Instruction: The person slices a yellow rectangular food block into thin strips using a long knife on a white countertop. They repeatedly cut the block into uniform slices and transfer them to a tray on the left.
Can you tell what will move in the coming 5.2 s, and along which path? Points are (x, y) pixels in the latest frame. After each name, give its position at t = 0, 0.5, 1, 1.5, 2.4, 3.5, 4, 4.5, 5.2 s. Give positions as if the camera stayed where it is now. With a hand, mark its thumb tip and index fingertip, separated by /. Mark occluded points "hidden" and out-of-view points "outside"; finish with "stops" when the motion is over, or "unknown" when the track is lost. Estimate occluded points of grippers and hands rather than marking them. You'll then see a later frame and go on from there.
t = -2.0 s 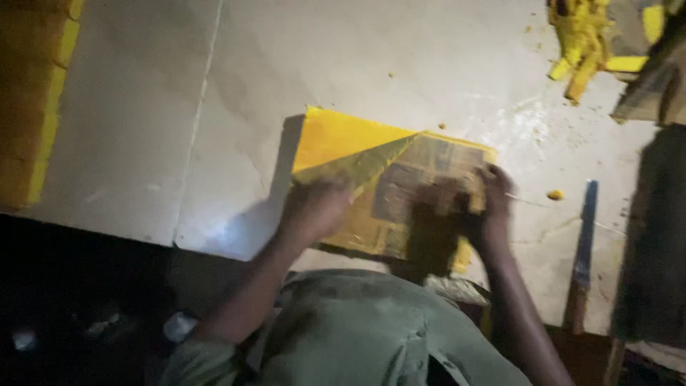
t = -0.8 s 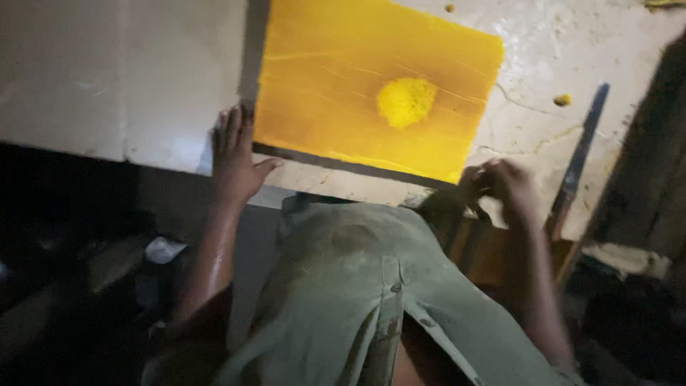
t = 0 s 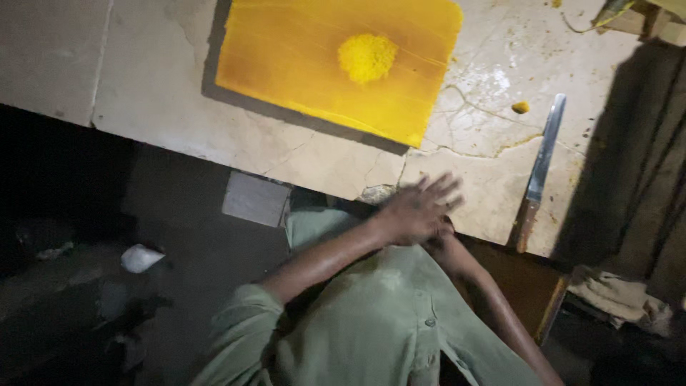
large yellow cake slab: (338, 54) (338, 54) outside outside outside (343, 65) stops
long knife: (540, 175) (540, 175) (540, 175) (540, 175) (540, 175) (546, 152) (531, 145) (359, 30) (362, 41)
left hand: (431, 229)/(443, 207) (143, 60)/(184, 39) outside (315, 49)/(285, 8) outside (263, 70)/(249, 35) (267, 61)/(263, 16) (260, 88)/(248, 29) (303, 117)/(331, 72)
right hand: (418, 243)/(412, 231) (444, 115)/(434, 119) (512, 36)/(461, 33) (367, 196)/(367, 190) (416, 53)/(452, 10) (511, 171)/(536, 165) (477, 176)/(499, 173) (345, 88)/(356, 76) (333, 95)/(355, 91)

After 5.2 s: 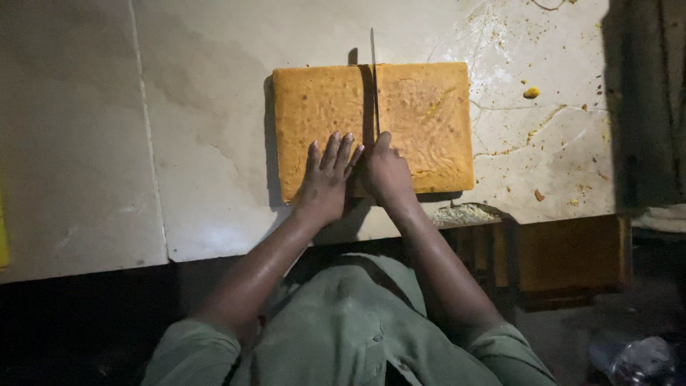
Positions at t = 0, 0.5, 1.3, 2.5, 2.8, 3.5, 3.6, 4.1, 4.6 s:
long knife: (376, 107) (375, 97) (383, 210) (318, 84) (320, 136) (366, 186) (404, 162) (429, 96) (429, 84)
left hand: (345, 186)/(359, 143) (340, 181)/(353, 144) (353, 204)/(354, 147) (314, 208)/(303, 157) (315, 192)/(307, 149) (318, 205)/(294, 151) (316, 204)/(297, 152) (369, 215)/(362, 154) (398, 190)/(397, 152)
right hand: (364, 158)/(382, 147) (360, 127)/(380, 114) (385, 225)/(386, 228) (318, 136)/(332, 121) (328, 164)/(340, 149) (364, 231)/(374, 218) (394, 215)/(409, 196) (424, 149)/(429, 140) (413, 118)/(424, 112)

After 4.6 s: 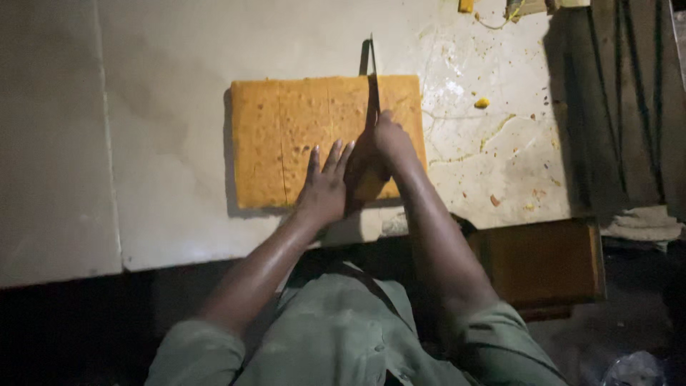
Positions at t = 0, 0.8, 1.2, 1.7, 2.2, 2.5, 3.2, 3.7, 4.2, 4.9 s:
large yellow cake slab: (329, 139) (329, 139) (343, 139) (490, 107) (513, 127) stops
long knife: (377, 94) (387, 209) (424, 284) (437, 207) (331, 240) (304, 171) (516, 172) (430, 166) (384, 200) (370, 180)
narrow yellow cake strip: hidden hidden hidden hidden hidden hidden (436, 120) (346, 182) (316, 199) (308, 208)
left hand: (357, 197)/(356, 161) (355, 196)/(352, 152) (281, 155)/(265, 117) (439, 128)/(435, 122) (331, 368)/(389, 356) (258, 263)/(298, 238) (420, 97)/(423, 69) (304, 163)/(291, 136) (355, 225)/(356, 169) (366, 202)/(359, 168)
right hand: (371, 129)/(383, 123) (395, 255)/(397, 227) (403, 317)/(415, 308) (450, 243)/(458, 224) (381, 231)/(359, 217) (349, 170)/(338, 161) (462, 211)/(471, 211) (415, 206)/(419, 195) (391, 253)/(401, 236) (363, 247)/(383, 226)

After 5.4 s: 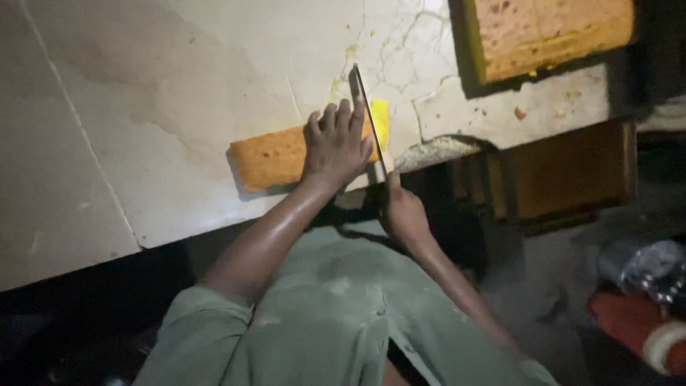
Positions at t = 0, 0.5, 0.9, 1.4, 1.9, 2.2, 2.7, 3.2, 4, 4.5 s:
long knife: (375, 137) (421, 159) (377, 131) (305, 26) (334, 121) (348, 191) (346, 171) outside (395, 125) (374, 99)
narrow yellow cake strip: (303, 153) (302, 152) (285, 95) (294, 105) (282, 88) (286, 91) (221, 5) outside (312, 152) (313, 150)
thin yellow cake trimming: hidden hidden hidden hidden (316, 70) (316, 70) (316, 70) outside hidden hidden
left hand: (370, 143)/(361, 107) (371, 164)/(374, 151) (285, 65)/(258, 19) (298, 163)/(291, 142) (313, 153)/(291, 106) (308, 147)/(285, 102) (236, 85)/(241, 61) outside (339, 176)/(345, 113) (369, 136)/(358, 107)
right hand: (386, 200)/(393, 184) (423, 211)/(430, 194) (388, 187)/(395, 170) (313, 90)/(318, 65) (347, 179)/(348, 152) (363, 244)/(366, 217) (373, 207)/(382, 187) outside (408, 181)/(414, 165) (387, 174)/(393, 161)

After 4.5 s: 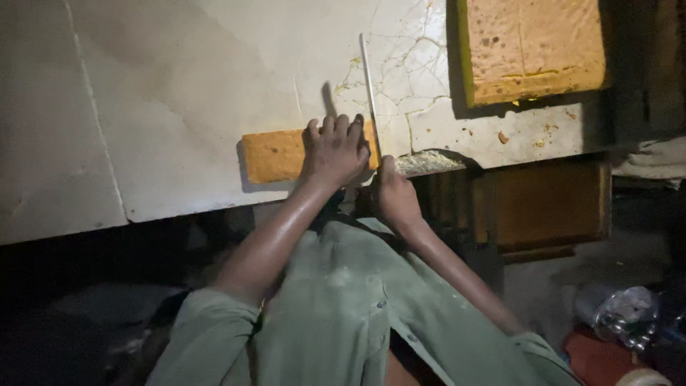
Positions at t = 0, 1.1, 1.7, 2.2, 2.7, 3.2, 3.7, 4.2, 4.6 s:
long knife: (373, 113) (372, 143) (364, 114) (370, 152) (385, 197) (353, 113) (361, 139) (375, 189) (346, 114)
left hand: (365, 146)/(357, 118) (366, 142)/(354, 111) (360, 143)/(348, 114) (363, 147)/(352, 118) (358, 146)/(347, 115) (352, 142)/(340, 108) (353, 142)/(340, 106) (351, 146)/(338, 114) (343, 143)/(332, 110)
right hand: (378, 184)/(385, 172) (386, 213)/(396, 172) (376, 175)/(381, 161) (387, 209)/(391, 181) (399, 235)/(405, 219) (364, 178)/(371, 161) (370, 195)/(376, 177) (385, 237)/(388, 211) (355, 178)/(363, 158)

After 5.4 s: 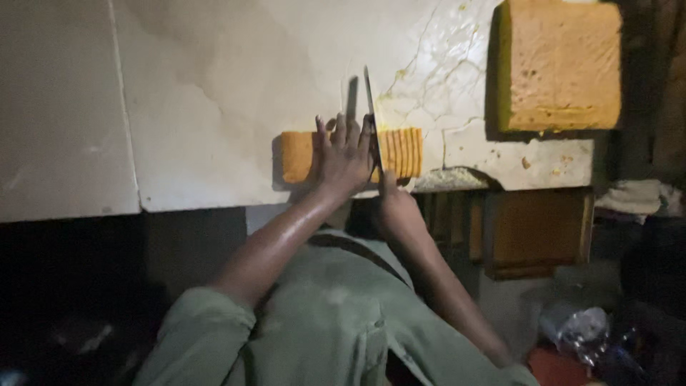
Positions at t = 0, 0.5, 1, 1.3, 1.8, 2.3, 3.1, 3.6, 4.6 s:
long knife: (377, 139) (374, 137) (376, 191) (365, 122) (364, 154) (374, 205) (357, 161) (368, 202) (341, 121)
left hand: (373, 151)/(365, 116) (370, 150)/(360, 116) (365, 152)/(357, 118) (358, 151)/(353, 116) (361, 153)/(352, 118) (356, 152)/(348, 121) (353, 152)/(343, 119) (350, 153)/(341, 121) (337, 149)/(330, 113)
right hand: (382, 200)/(388, 181) (380, 206)/(393, 175) (375, 251)/(389, 213) (363, 187)/(379, 157) (370, 221)/(379, 179) (367, 262)/(382, 225) (353, 228)/(371, 190) (381, 229)/(382, 267) (334, 185)/(346, 162)

